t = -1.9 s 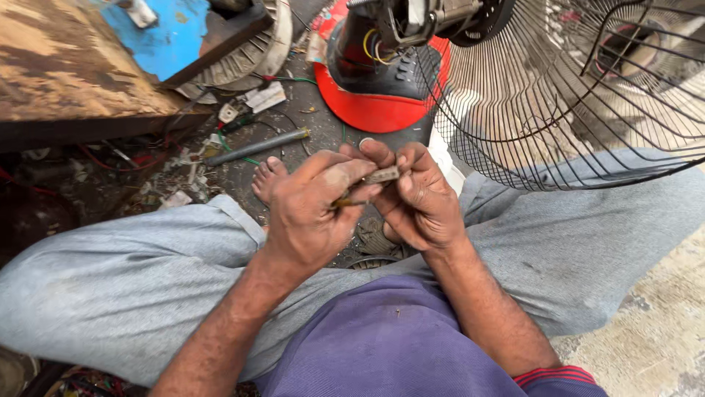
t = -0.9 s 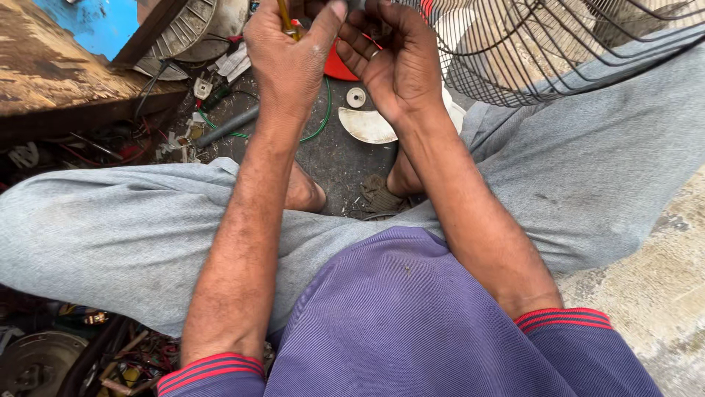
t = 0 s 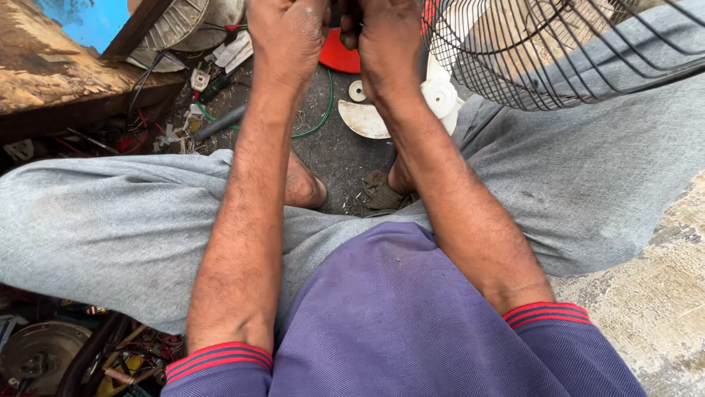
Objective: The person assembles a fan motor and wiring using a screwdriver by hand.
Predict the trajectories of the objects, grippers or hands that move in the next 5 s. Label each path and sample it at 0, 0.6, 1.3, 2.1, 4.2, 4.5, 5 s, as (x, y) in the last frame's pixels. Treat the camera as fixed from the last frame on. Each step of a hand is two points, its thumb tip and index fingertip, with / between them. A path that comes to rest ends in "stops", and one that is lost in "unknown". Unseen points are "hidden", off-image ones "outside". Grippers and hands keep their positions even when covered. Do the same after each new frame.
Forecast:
left hand: outside/(319, 16) outside outside outside unknown
right hand: outside/(352, 2) outside (367, 5)/outside outside outside outside outside

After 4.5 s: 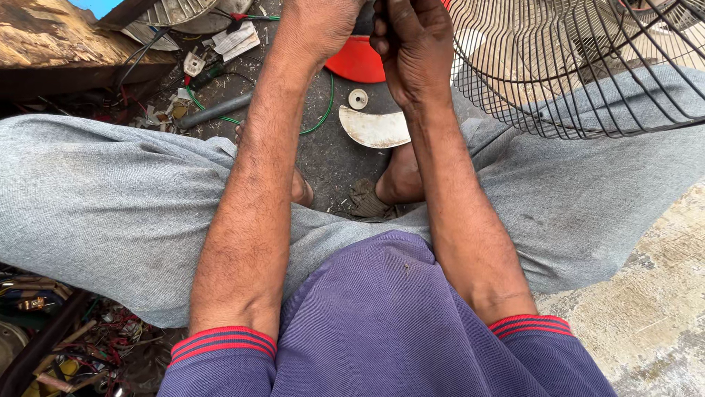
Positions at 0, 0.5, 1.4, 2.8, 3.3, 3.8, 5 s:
right hand: outside outside/(388, 16) (407, 12)/outside (392, 17)/outside (397, 12)/outside (390, 12)/outside (405, 2)/outside

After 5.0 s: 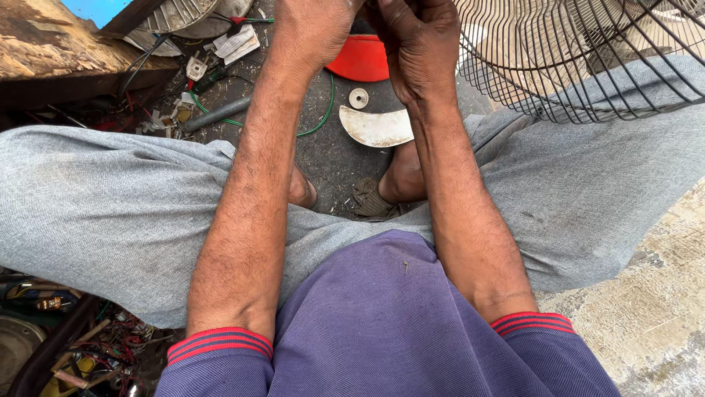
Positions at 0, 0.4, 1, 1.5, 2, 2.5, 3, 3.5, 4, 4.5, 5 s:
yellow screwdriver: hidden hidden (329, 64) (354, 19) (358, 5) outside (347, 10) (346, 8) hidden hidden hidden
left hand: outside outside (327, 80)/(317, 49) (362, 24)/(346, 12) (355, 20)/(343, 1) (365, 23)/outside (356, 14)/outside (346, 23)/(329, 31) (323, 33)/(306, 18) (362, 50)/(349, 46) (343, 26)/(337, 35)
right hand: outside (388, 1)/outside outside outside outside (369, 0)/outside outside outside outside (355, 12)/outside outside

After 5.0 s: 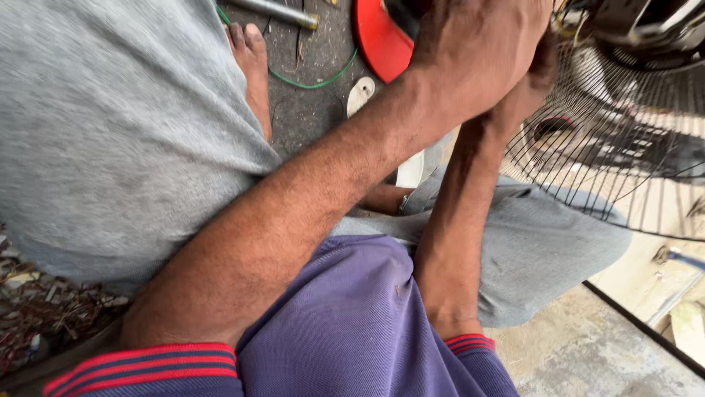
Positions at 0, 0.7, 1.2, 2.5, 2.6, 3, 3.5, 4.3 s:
yellow screwdriver: hidden outside outside outside (524, 8) (517, 30) outside outside
small wire connector block: hidden (525, 29) (528, 40) (522, 72) (520, 69) hidden hidden hidden
electric fan with red base and wire guard: (611, 39) (611, 39) (631, 7) (619, 35) (614, 33) (614, 33) (617, 34) (608, 34)
left hand: (544, 46)/(531, 47) outside outside (510, 22)/(520, 11) (497, 45)/(505, 31) (505, 56)/(516, 33) (543, 13)/outside (516, 40)/(527, 20)
right hand: (521, 28)/(526, 15) (515, 44)/(541, 24) (519, 58)/(544, 24) (519, 78)/(536, 44) (517, 77)/(534, 39) (529, 65)/(524, 44) (532, 70)/(531, 45) (524, 74)/(532, 57)

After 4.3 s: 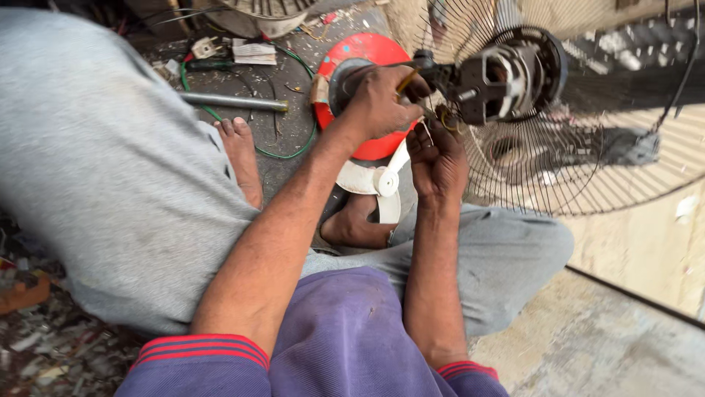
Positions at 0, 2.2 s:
yellow screwdriver: (407, 81) (395, 96)
electric fan with red base and wire guard: (485, 88) (486, 146)
right hand: (439, 126)/(442, 112) (444, 111)/(429, 113)

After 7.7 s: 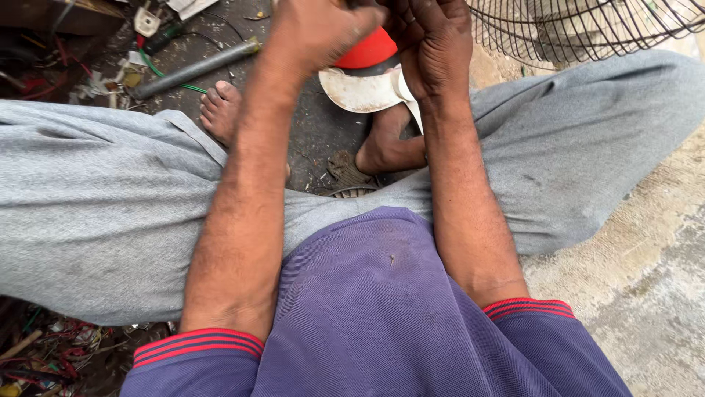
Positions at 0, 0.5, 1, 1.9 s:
yellow screwdriver: hidden hidden (320, 3) (360, 10)

